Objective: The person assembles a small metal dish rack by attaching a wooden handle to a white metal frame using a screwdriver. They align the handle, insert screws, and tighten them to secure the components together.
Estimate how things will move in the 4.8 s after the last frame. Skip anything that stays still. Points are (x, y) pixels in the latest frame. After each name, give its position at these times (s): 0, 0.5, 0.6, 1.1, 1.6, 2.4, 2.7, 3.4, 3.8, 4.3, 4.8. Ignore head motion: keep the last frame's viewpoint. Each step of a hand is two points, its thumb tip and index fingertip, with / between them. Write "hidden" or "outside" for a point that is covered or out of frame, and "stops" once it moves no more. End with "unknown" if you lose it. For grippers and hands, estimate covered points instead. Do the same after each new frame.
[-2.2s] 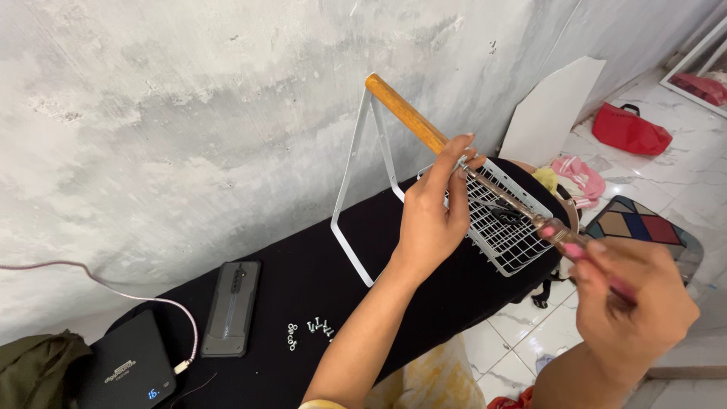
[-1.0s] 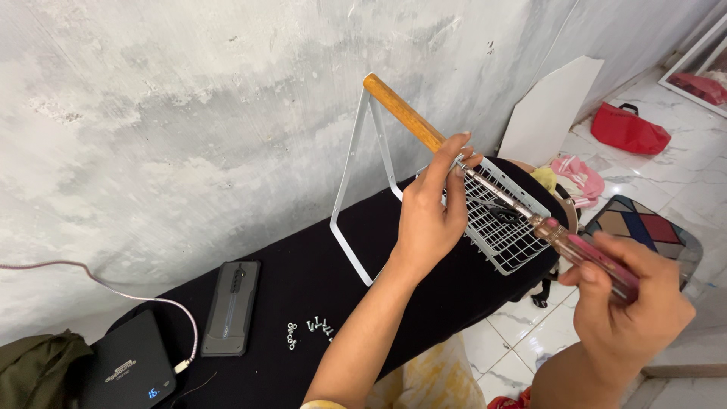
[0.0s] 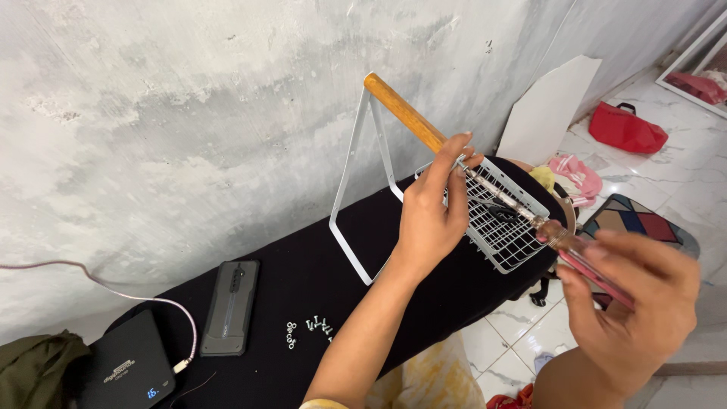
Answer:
right hand: (560, 259)/(599, 257) (566, 262)/(584, 268) (561, 262)/(591, 259) (568, 259)/(593, 260) (568, 258)/(596, 254) (570, 259)/(599, 263) (576, 261)/(617, 245) (585, 262)/(608, 246) (569, 264)/(605, 256) (584, 265)/(611, 264) (583, 262)/(614, 262)

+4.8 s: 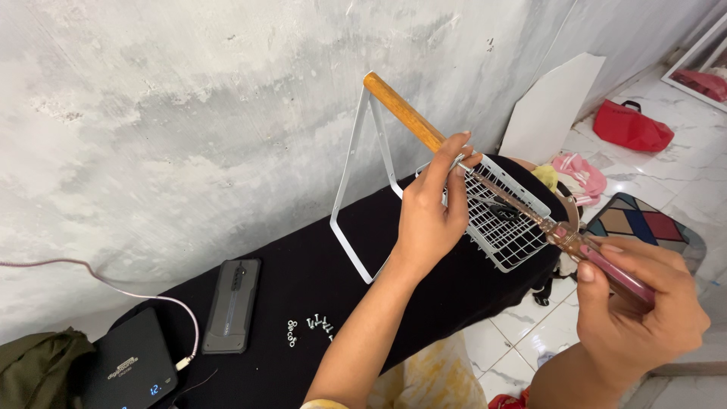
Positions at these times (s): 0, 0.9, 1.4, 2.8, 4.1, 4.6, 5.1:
pink-handled screwdriver: (561, 234) (555, 232) (475, 280) (429, 282) stops
wooden handle rod: (413, 119) (411, 119) (408, 122) (397, 97) (406, 97) (389, 99) (370, 69)
white U-shaped metal frame: (334, 223) (333, 222) (336, 224) (333, 259) (343, 264) (349, 262) (339, 257)
white U-shaped metal frame: (394, 186) (394, 186) (395, 189) (394, 214) (403, 216) (410, 211) (333, 204)
small silver screw: (463, 166) (453, 259) (453, 259) (343, 306) hidden hidden hidden
left hand: (459, 168)/(466, 133) (458, 165)/(461, 130) (451, 169)/(457, 132) (335, 254)/(310, 210) (371, 135)/(344, 100) (349, 87)/(364, 95) (308, 85)/(309, 98)
right hand: (584, 261)/(614, 261) (579, 256)/(600, 258) (490, 282)/(496, 277) (361, 305)/(362, 299) (445, 294)/(447, 278) stops

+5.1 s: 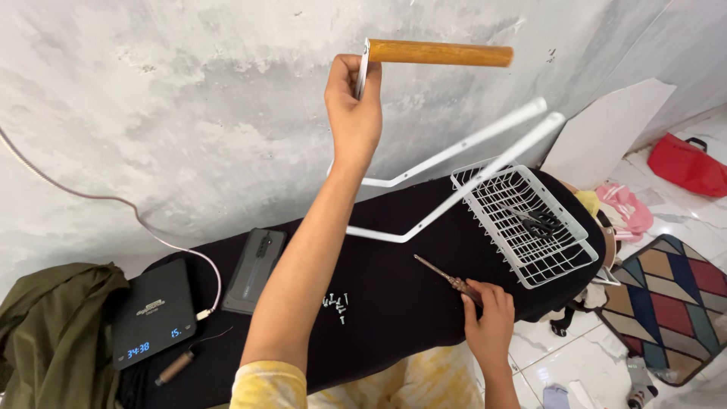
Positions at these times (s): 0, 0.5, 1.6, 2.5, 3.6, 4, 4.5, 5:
pink-handled screwdriver: (458, 284) (476, 285) (574, 249) (605, 250) (613, 258) (615, 254) (602, 249) (612, 244)
wooden handle rod: (440, 53) (421, 46) (460, 111) (484, 113) (487, 114) (486, 116) (481, 112) (480, 114)
white U-shaped metal frame: (375, 235) (436, 213) (467, 230) (467, 234) (436, 187) stops
white U-shaped metal frame: (378, 183) (420, 210) (392, 206) (392, 202) (390, 201) stops
small silver screw: hidden hidden (512, 164) (533, 170) (538, 173) (536, 170) stops
left hand: (376, 62)/(374, 75) (403, 93)/(406, 99) (474, 128)/(513, 126) (500, 132)/(527, 141) (504, 135)/(531, 144) (503, 136)/(527, 146) (501, 133)/(523, 143) (503, 131)/(522, 142)
right hand: (465, 295)/(470, 281) (483, 298)/(486, 283) (591, 284)/(605, 260) (638, 290)/(645, 264) (641, 288)/(656, 264) (629, 292)/(655, 266) (604, 277)/(627, 261) (620, 281)/(656, 276)

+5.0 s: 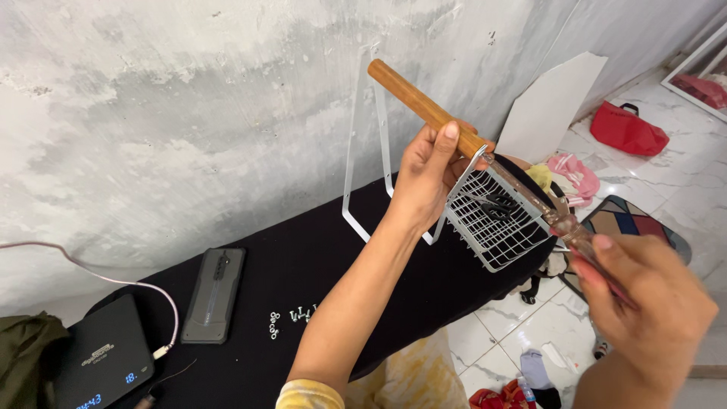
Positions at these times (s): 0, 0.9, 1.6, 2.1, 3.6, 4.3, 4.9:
right hand: (575, 259)/(605, 250) (580, 259)/(594, 247) (587, 258)/(593, 268) (596, 250)/(620, 239) (567, 249)/(578, 248) (577, 252)/(586, 252) (568, 253)/(586, 262)

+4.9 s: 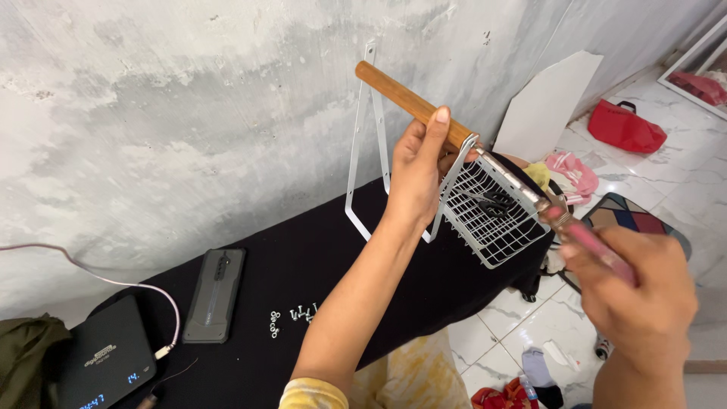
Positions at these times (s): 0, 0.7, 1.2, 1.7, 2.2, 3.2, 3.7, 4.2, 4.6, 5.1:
pink-handled screwdriver: (553, 211) (563, 216) (569, 215) (573, 213) (571, 217) (570, 217) (584, 213) (578, 215) (577, 215) (586, 219)
right hand: (564, 248)/(581, 256) (578, 250)/(586, 261) (600, 243)/(619, 232) (610, 242)/(636, 223) (581, 241)/(607, 237) (604, 243)/(614, 227) (610, 238)/(644, 221) (598, 245)/(616, 247) (618, 250)/(637, 230) (603, 253)/(662, 243)

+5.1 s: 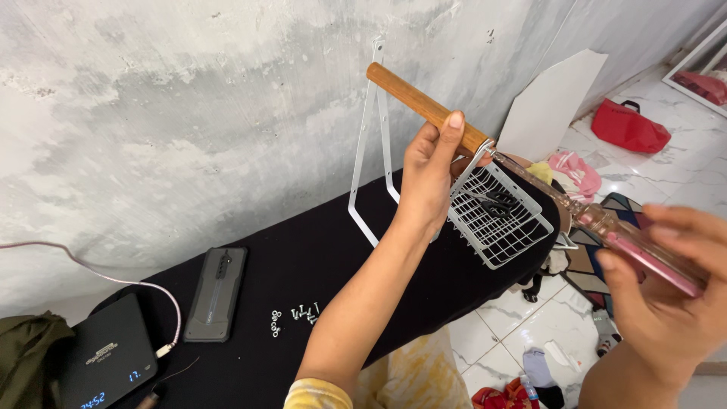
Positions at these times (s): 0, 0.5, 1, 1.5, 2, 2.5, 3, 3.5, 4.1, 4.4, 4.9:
pink-handled screwdriver: (591, 218) (583, 214) (580, 214) (585, 216) (592, 218) (565, 213) (512, 179) (519, 180) (519, 178) (510, 206) (442, 244)
wooden handle rod: (427, 108) (424, 107) (422, 106) (425, 106) (425, 107) (423, 105) (425, 106) (413, 117) (416, 123) (412, 126) (386, 128)
white U-shaped metal frame: (390, 189) (392, 187) (391, 186) (393, 186) (393, 188) (390, 187) (389, 189) (390, 189) (385, 188) (383, 189) (380, 160)
left hand: (455, 116)/(468, 134) (450, 113)/(465, 131) (448, 113)/(463, 131) (450, 114)/(465, 129) (449, 112)/(465, 130) (448, 113)/(463, 129) (451, 114)/(465, 126) (436, 117)/(453, 131) (445, 124)/(459, 135) (441, 126)/(452, 134) (421, 132)/(429, 140)
right hand: (607, 252)/(667, 242) (616, 250)/(637, 250) (610, 254)/(630, 249) (612, 251)/(641, 235) (617, 255)/(631, 256) (617, 189)/(641, 190) (485, 152)/(497, 154) (492, 156)/(504, 159) (498, 152)/(505, 162) (492, 187)/(492, 193) (427, 222)/(429, 227)

